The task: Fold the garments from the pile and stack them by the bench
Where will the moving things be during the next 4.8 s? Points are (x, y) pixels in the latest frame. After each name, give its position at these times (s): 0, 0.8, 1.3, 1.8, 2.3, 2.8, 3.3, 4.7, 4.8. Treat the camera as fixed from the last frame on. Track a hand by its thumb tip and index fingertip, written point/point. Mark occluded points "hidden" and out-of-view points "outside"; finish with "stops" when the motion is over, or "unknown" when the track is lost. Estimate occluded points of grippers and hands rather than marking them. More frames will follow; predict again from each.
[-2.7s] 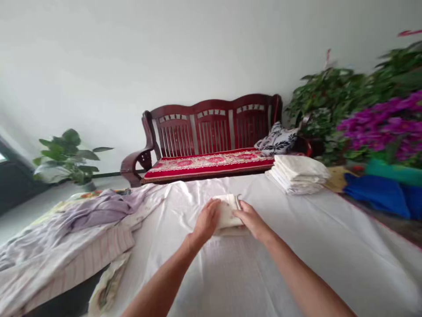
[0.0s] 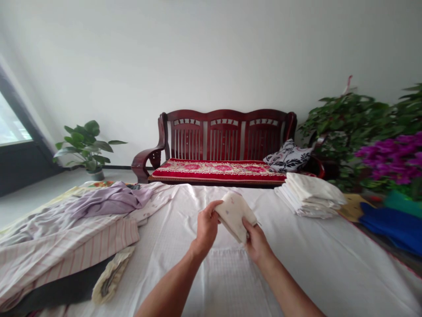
cream patterned garment with lilac trim: (235, 215) (229, 227) (228, 242) (289, 220) (349, 189) (358, 187) (309, 183) hidden hidden
left hand: (219, 213)/(223, 202) (221, 224)/(221, 212) (220, 219)/(223, 219) (217, 234)/(218, 229) (213, 243)/(218, 243) (214, 243)/(219, 244) stops
right hand: (240, 217)/(241, 211) (243, 218)/(236, 213) (236, 234)/(227, 227) (298, 216)/(291, 205) (362, 190)/(366, 183) (380, 197)/(366, 178) (324, 194)/(310, 179) unknown

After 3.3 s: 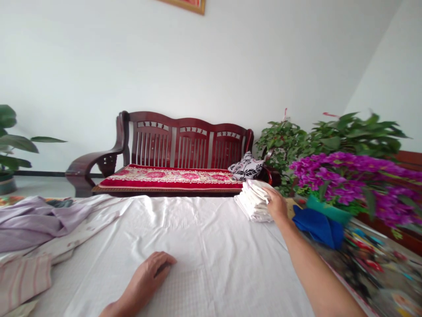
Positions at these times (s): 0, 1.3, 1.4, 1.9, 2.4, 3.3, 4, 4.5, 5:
cream patterned garment with lilac trim: (259, 190) hidden hidden (249, 189) (249, 188) (232, 199) stops
left hand: (169, 266)/(174, 267) (169, 267)/(175, 269) (169, 267)/(175, 269) (171, 266)/(175, 272) (171, 266)/(175, 271) (166, 274)/(179, 270) (134, 293)/(148, 273) (127, 293)/(144, 276) (107, 269)/(121, 259)

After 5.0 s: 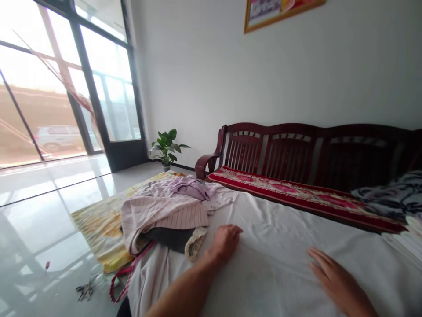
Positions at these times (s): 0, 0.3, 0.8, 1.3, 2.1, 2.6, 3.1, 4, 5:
lilac pants: (189, 188) (189, 188) (193, 188) (196, 188) (235, 224) (236, 226) (239, 231) (286, 234) (286, 262)
left hand: (237, 235)/(244, 233) (227, 225)/(234, 219) (186, 189)/(183, 181) (186, 176)/(186, 177) (237, 228)/(238, 221) (234, 224)/(236, 226) (242, 229)/(244, 235) (249, 242)/(253, 238) unknown
right hand: (312, 263)/(305, 252) (311, 262)/(305, 253) (312, 263)/(305, 253) (312, 261)/(305, 251) (313, 262)/(305, 251) (314, 262)/(304, 251) (290, 234)/(281, 232) (358, 227)/(333, 210) (351, 290)/(332, 268)

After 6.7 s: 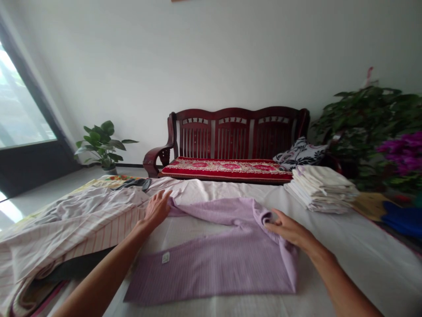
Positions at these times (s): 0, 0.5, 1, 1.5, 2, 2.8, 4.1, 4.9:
lilac pants: (237, 242) (242, 238) (241, 241) (244, 233) (243, 237) (244, 239) (242, 241) (247, 233)
left hand: (166, 206)/(171, 192) (164, 204)/(169, 200) (168, 209)/(170, 206) (166, 190)/(165, 184) (184, 209)/(186, 201) (174, 240)/(171, 246) (175, 205)/(178, 205) (175, 179)/(173, 179)

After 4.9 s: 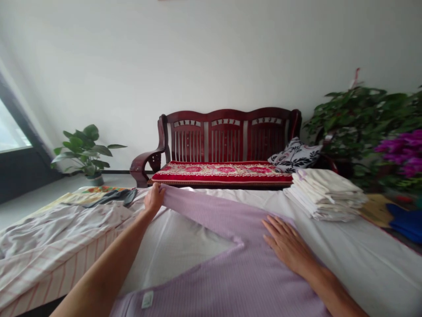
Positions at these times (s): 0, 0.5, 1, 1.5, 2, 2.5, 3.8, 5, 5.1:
lilac pants: (247, 251) (247, 252) (245, 252) (246, 253) (245, 252) (241, 263) (240, 263) (227, 238) (227, 226)
left hand: (164, 189)/(162, 189) (189, 199)/(192, 195) (202, 218)/(203, 207) (190, 201)/(190, 195) (183, 203)/(180, 196) (210, 260)/(212, 237) (140, 283)/(144, 277) (129, 242)/(135, 242) (145, 208)/(150, 209)
right hand: (266, 236)/(262, 222) (263, 238)/(258, 222) (262, 239)/(257, 224) (260, 235)/(256, 223) (260, 220)/(261, 209) (244, 249)/(244, 227) (289, 266)/(282, 243) (317, 237)/(311, 233) (294, 209)/(291, 209)

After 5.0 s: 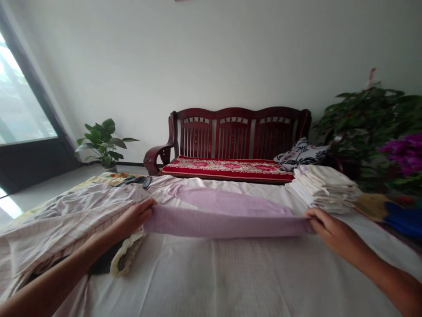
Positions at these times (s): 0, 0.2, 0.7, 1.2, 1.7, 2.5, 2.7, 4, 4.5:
lilac pants: (231, 216) (231, 209) (236, 205) (237, 208) (234, 205) (231, 213) (230, 214) stops
left hand: (151, 212)/(155, 213) (162, 189)/(165, 191) (176, 181)/(178, 183) (180, 186)/(180, 184) (177, 183)/(176, 183) (158, 211)/(164, 208) (155, 215)/(163, 214) (163, 214)/(166, 216) (163, 208)/(166, 207)
right hand: (309, 220)/(304, 218) (292, 197)/(289, 198) (274, 195)/(275, 198) (275, 202)/(280, 204) (280, 205)/(284, 204) (309, 226)/(297, 223) (313, 231)/(298, 226) (307, 227)/(303, 226) (304, 227)/(300, 224)

